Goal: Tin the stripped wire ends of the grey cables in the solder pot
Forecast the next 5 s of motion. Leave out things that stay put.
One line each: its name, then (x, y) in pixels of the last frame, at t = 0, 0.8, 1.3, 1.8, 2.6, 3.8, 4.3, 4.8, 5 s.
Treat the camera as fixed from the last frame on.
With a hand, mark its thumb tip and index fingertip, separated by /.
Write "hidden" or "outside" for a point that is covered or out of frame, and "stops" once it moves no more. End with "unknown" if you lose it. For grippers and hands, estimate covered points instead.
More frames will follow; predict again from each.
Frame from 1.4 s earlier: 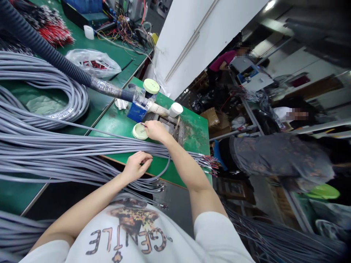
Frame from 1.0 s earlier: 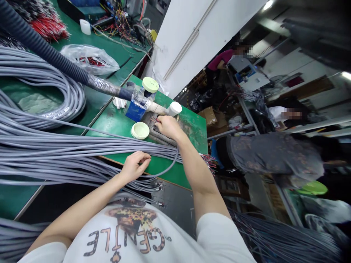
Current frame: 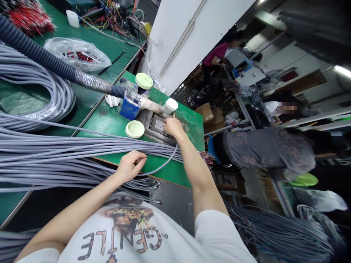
grey cable with stripped ends: (170, 159) (161, 163) (172, 160) (171, 158) (165, 180) (159, 192) (157, 201) (155, 193) (154, 190)
left hand: (145, 159)/(146, 160) (144, 159)/(146, 161) (144, 159)/(146, 161) (145, 159)/(146, 161) (153, 156)/(151, 152) (161, 178)/(159, 181) (161, 184)/(161, 187) (155, 173)/(155, 176) (153, 171)/(153, 172)
right hand: (166, 125)/(166, 124) (138, 127)/(139, 127) (164, 122)/(165, 121) (165, 125)/(165, 124) (154, 151)/(155, 156) (160, 161)/(156, 167) (181, 145)/(176, 148) (158, 160)/(154, 162) (161, 160)/(158, 164)

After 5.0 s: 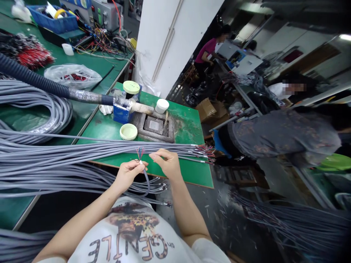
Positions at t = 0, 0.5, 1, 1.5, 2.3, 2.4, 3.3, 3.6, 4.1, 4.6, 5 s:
grey cable with stripped ends: (148, 184) (151, 187) (160, 155) (158, 155) (167, 153) (167, 151) (162, 146) (178, 168) (163, 189) (162, 180) (158, 180)
left hand: (145, 166)/(146, 168) (138, 156)/(141, 152) (156, 188)/(161, 185) (150, 174)/(152, 174) (151, 174)/(152, 173) (151, 174)/(154, 173) (152, 176)/(155, 175) (145, 181)/(157, 181) (152, 168)/(153, 173) (154, 173)/(154, 178) (154, 171)/(151, 179)
right hand: (151, 155)/(149, 158) (145, 166)/(138, 163) (144, 114)/(143, 117) (132, 117)/(131, 120) (160, 113)/(159, 115) (166, 114)/(164, 116) (165, 115)/(164, 117) (165, 148)/(160, 142) (163, 182)/(156, 178) (157, 183)/(153, 182) (155, 184)/(151, 184)

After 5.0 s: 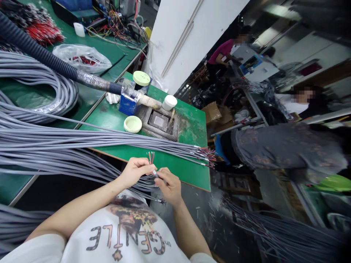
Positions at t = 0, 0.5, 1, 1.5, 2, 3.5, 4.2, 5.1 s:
grey cable with stripped ends: (157, 175) (156, 196) hidden hidden hidden hidden hidden hidden
grey cable with stripped ends: hidden hidden (111, 144) (179, 178) (159, 193) (154, 158) (167, 151) (165, 151)
left hand: (156, 166)/(152, 173) (148, 148)/(148, 144) (145, 142)/(143, 144) (153, 170)/(153, 165) (155, 155)/(151, 156) (141, 154)/(141, 156) stops
right hand: (155, 180)/(151, 179) (180, 200)/(184, 215) (142, 168)/(132, 165) (191, 157)/(183, 154) (155, 173)/(147, 172) (135, 122)/(137, 126) (162, 117)/(163, 121) (157, 117)/(161, 123)

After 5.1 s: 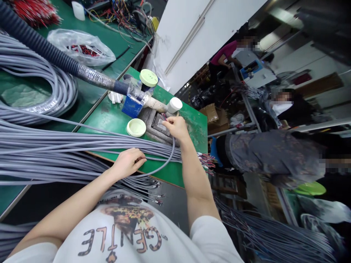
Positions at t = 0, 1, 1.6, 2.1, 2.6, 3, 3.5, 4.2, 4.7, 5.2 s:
grey cable with stripped ends: (169, 159) (163, 160) (167, 155) (170, 158) (161, 181) (149, 168) (156, 182) (155, 188) (154, 190) (150, 187)
left hand: (145, 159)/(144, 160) (145, 160)/(144, 161) (145, 160)/(144, 161) (146, 159)/(144, 161) (149, 151)/(148, 149) (148, 151)/(151, 160) (155, 162)/(157, 165) (159, 173)/(160, 172) (155, 171)/(156, 172) (147, 159)/(148, 159)
right hand: (163, 122)/(167, 129) (149, 121)/(151, 126) (167, 123)/(167, 126) (167, 123)/(169, 131) (149, 149)/(149, 157) (147, 167)/(144, 170) (155, 160)/(155, 149) (159, 160)/(157, 159) (159, 158)/(157, 160) (157, 166)/(149, 163)

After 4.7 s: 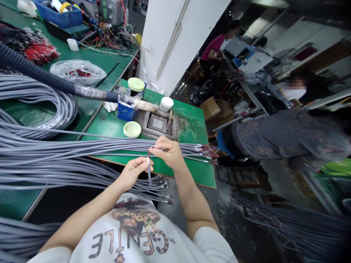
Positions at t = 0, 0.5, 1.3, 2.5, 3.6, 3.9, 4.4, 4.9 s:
grey cable with stripped ends: (150, 179) (147, 178) (159, 153) (155, 134) (185, 164) (188, 178) (166, 192) (159, 179)
left hand: (149, 163)/(152, 164) (140, 153)/(143, 154) (157, 196)/(165, 192) (153, 173)/(155, 173) (144, 215)/(162, 220) (133, 202)/(163, 198) (156, 163)/(158, 168) (156, 164)/(155, 173)
right hand: (150, 149)/(149, 152) (151, 158)/(143, 156) (143, 113)/(141, 115) (166, 106)/(166, 111) (177, 131)/(172, 130) (183, 156)/(183, 149) (164, 186)/(158, 183) (158, 180)/(154, 177)

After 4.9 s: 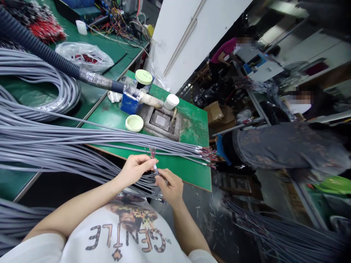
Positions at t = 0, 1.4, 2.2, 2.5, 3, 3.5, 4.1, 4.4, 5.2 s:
grey cable with stripped ends: hidden (176, 183) (166, 180) (166, 183) (164, 181) (158, 165) (162, 162) (159, 157) (166, 152)
left hand: (156, 160)/(154, 169) (162, 179)/(160, 180) (165, 153)/(161, 155) (162, 153)/(158, 156) (158, 151)/(154, 153) (152, 148)/(150, 150) (135, 141)/(138, 146) (147, 156)/(147, 160) (147, 156)/(147, 159)
right hand: (156, 176)/(152, 172) (185, 165)/(177, 164) (160, 166)/(163, 153) (163, 156)/(159, 151) (159, 156)/(157, 156) (156, 146)/(157, 151) (156, 131)/(158, 137) (139, 121)/(142, 125) (152, 117)/(155, 121)

